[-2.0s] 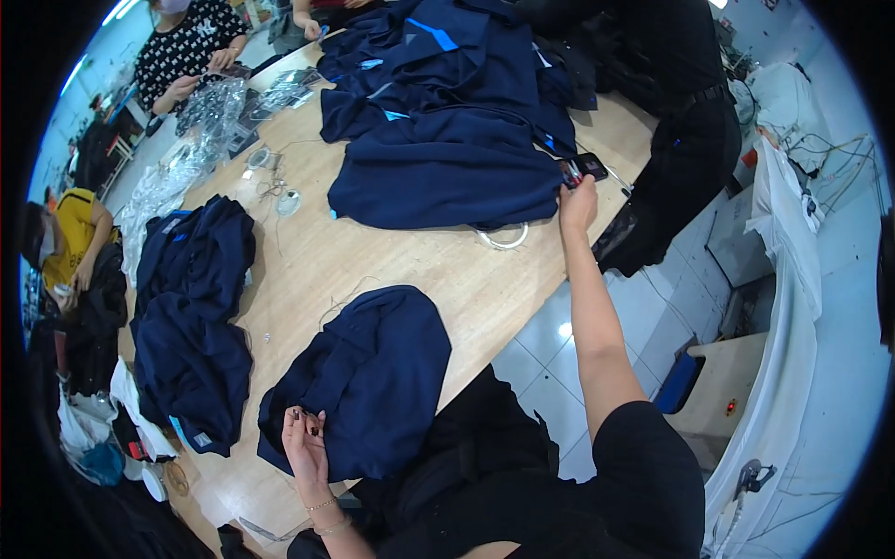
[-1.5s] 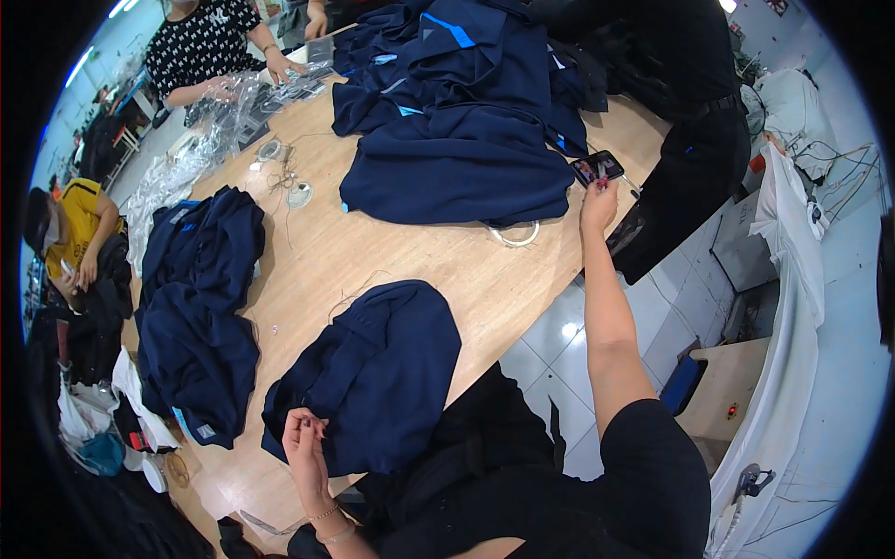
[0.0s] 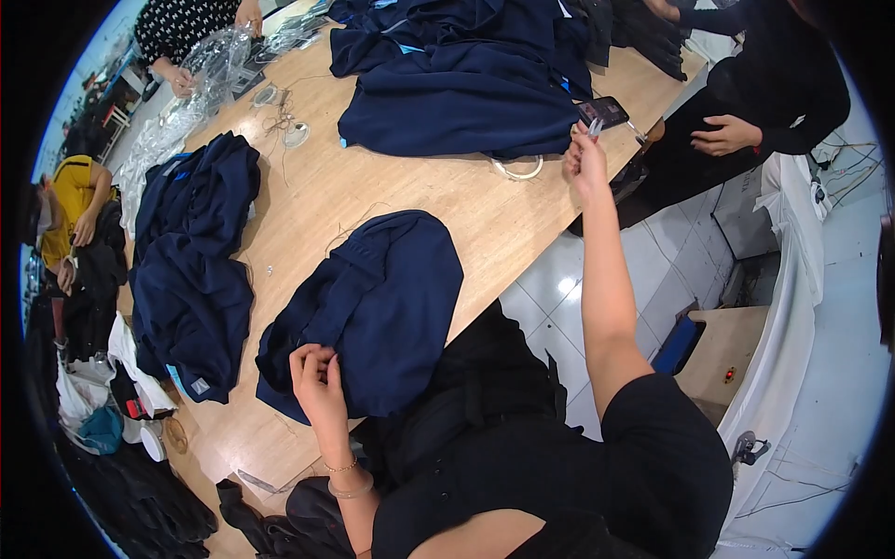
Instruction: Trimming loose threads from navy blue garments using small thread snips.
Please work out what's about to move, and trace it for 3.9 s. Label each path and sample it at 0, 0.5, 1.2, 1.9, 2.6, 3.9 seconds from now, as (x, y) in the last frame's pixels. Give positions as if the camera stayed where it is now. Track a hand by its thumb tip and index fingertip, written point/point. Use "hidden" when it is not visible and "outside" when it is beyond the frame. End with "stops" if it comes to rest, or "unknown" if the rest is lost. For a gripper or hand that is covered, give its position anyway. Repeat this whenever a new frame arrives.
red-handled thread snips: (594, 130) (586, 160) (607, 212) (570, 174) stops
left hand: (334, 358)/(327, 351) (390, 375)/(408, 367) (561, 439)/(681, 540) (604, 349)/(747, 511) (626, 418)/(716, 535) (504, 516)/(534, 538)
right hand: (572, 136)/(576, 129) (567, 156)/(578, 144) (609, 202)/(613, 194) (557, 173)/(552, 167) stops

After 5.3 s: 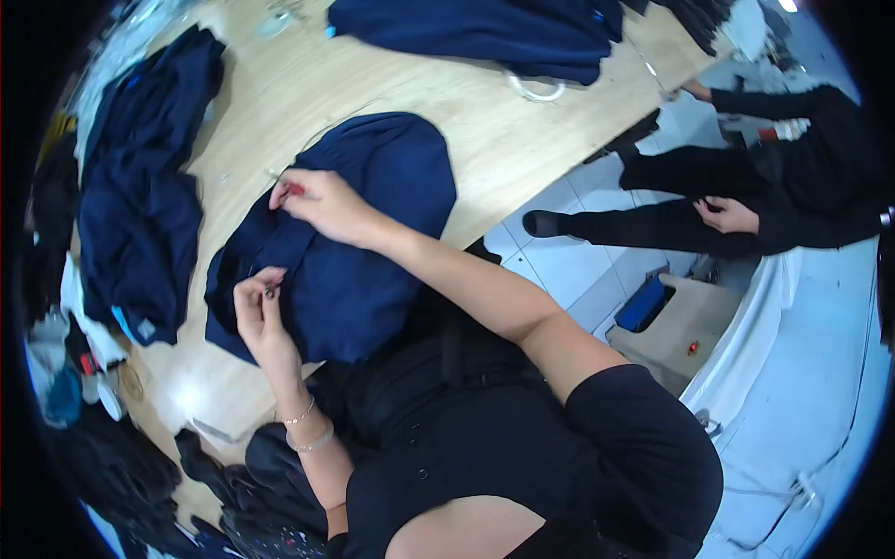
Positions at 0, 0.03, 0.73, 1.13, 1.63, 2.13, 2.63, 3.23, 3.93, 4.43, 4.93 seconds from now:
red-handled thread snips: (291, 187) (291, 187) (308, 164) (316, 162) (313, 161) (332, 194) (327, 211) (327, 211) (334, 186) stops
left hand: (269, 285)/(268, 284) (270, 283)/(269, 283) (319, 259)/(289, 246) (241, 290)/(244, 288) (307, 240)/(303, 243) (295, 233)/(295, 236) (291, 229)/(294, 232) (287, 230)/(293, 233) (316, 325)/(309, 326) (306, 257)/(298, 256) (292, 274)/(289, 270)
right hand: (285, 200)/(277, 203) (288, 199)/(281, 203) (301, 183)/(293, 187) (307, 181)/(298, 186) (307, 176)/(298, 182) (334, 199)/(331, 183) (327, 217)/(326, 203) (328, 213)/(327, 200) (335, 193)/(331, 181) stops

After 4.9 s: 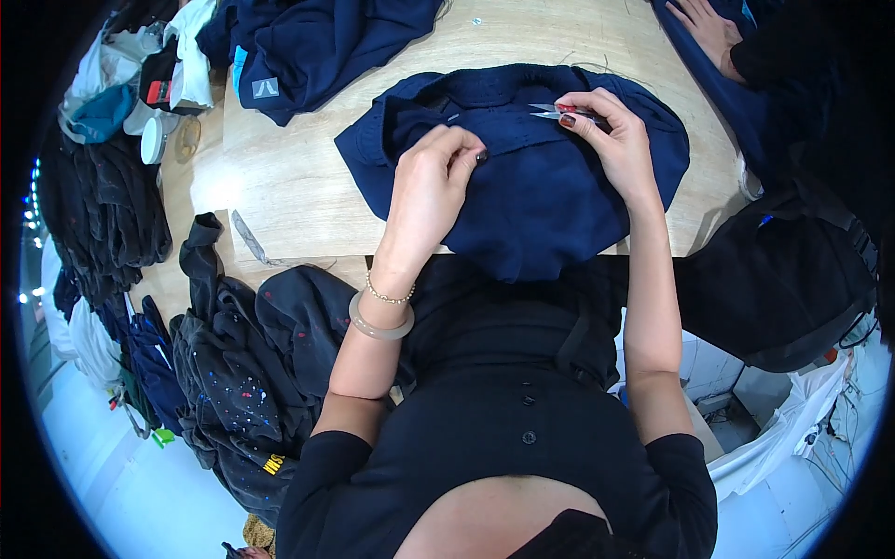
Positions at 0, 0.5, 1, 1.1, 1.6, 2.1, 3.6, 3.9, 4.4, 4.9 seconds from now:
red-handled thread snips: (565, 112) (559, 124) (544, 131) (540, 131) (549, 128) (560, 124) (563, 113) (574, 119) (562, 118) (557, 116)
navy blue garment with elastic waistband: (516, 162) (516, 162) (516, 162) (516, 162) (516, 162) (516, 162) (518, 156) (520, 152) (522, 147) (524, 146)
left hand: (472, 152)/(471, 147) (478, 114)/(484, 118) (481, 112)/(484, 117) (482, 112)/(485, 117) (481, 111)/(486, 114) (492, 138)/(492, 124) (502, 148)/(516, 149) (503, 144)/(510, 138) (502, 129)/(512, 137) (504, 131)/(509, 137)
right hand: (567, 120)/(564, 108) (560, 127)/(560, 117) (543, 134)/(549, 121) (540, 135)/(546, 122) (550, 130)/(553, 120) (560, 127)/(561, 115) (559, 118)/(561, 103) (567, 133)/(573, 110) (560, 129)/(565, 109) (556, 128)/(559, 107)

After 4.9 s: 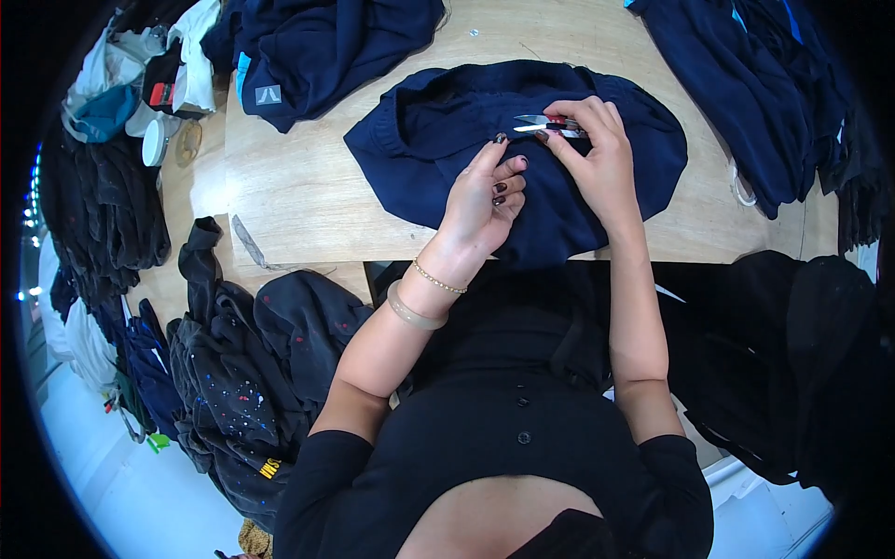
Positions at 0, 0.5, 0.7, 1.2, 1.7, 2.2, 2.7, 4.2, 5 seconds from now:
red-handled thread snips: (551, 124) (532, 141) (553, 139) (599, 110) (585, 112) (580, 141) (574, 135) (546, 130) (547, 132)
left hand: (499, 139)/(505, 145) (494, 142)/(504, 145) (495, 142)/(503, 150) (494, 143)/(501, 151) (495, 134)/(510, 134) (502, 124)/(520, 130) (508, 126)/(528, 131) (493, 132)/(507, 132) (494, 135)/(504, 135)
right hand: (550, 136)/(552, 116) (532, 140)/(519, 120) (530, 135)/(528, 129) (576, 114)/(580, 97) (577, 119)/(585, 117) (577, 147)/(597, 143) (570, 142)/(591, 138) (550, 136)/(547, 127) (549, 137)/(548, 131)

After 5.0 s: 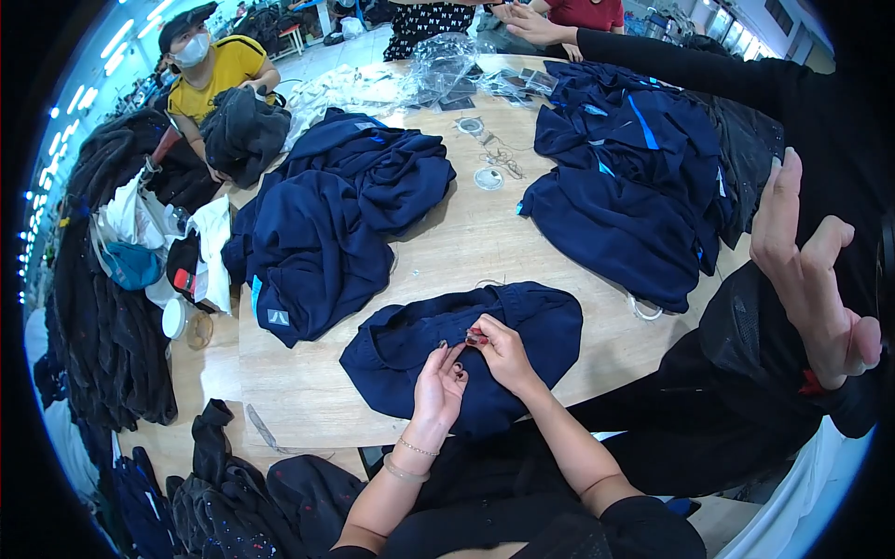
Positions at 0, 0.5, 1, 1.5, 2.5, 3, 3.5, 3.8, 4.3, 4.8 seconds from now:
red-handled thread snips: (477, 335) (477, 335) (477, 335) (477, 335) (481, 333) (520, 320) (502, 320) (470, 343) (493, 327) (486, 325)
right hand: (479, 339)/(477, 335) (479, 338)/(478, 335) (477, 338)/(477, 336) (478, 338)/(477, 334) (477, 338)/(479, 336) (502, 325)/(503, 331) (491, 322)/(486, 306) (463, 337)/(458, 331) (491, 330)/(496, 321) (483, 334)/(486, 321)

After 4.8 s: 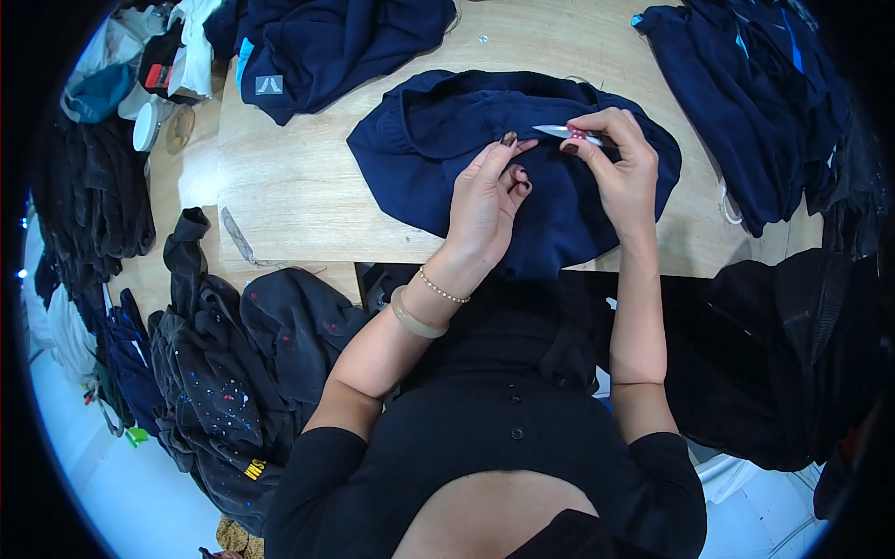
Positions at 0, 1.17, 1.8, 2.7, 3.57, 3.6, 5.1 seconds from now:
red-handled thread snips: (572, 134) (616, 116) (643, 77) (571, 145) (572, 124) (554, 130) (687, 157)
left hand: (503, 140)/(517, 139) (503, 141)/(519, 141) (491, 140)/(504, 139) (503, 139)/(514, 138) (516, 150)/(525, 144) (518, 151)/(525, 141) (315, 61)/(320, 63)
right hand: (564, 144)/(573, 130) (583, 108)/(575, 114) (609, 67)/(592, 71) (560, 154)/(577, 143) (544, 134)/(551, 88) (537, 134)/(537, 93) (665, 138)/(660, 132)

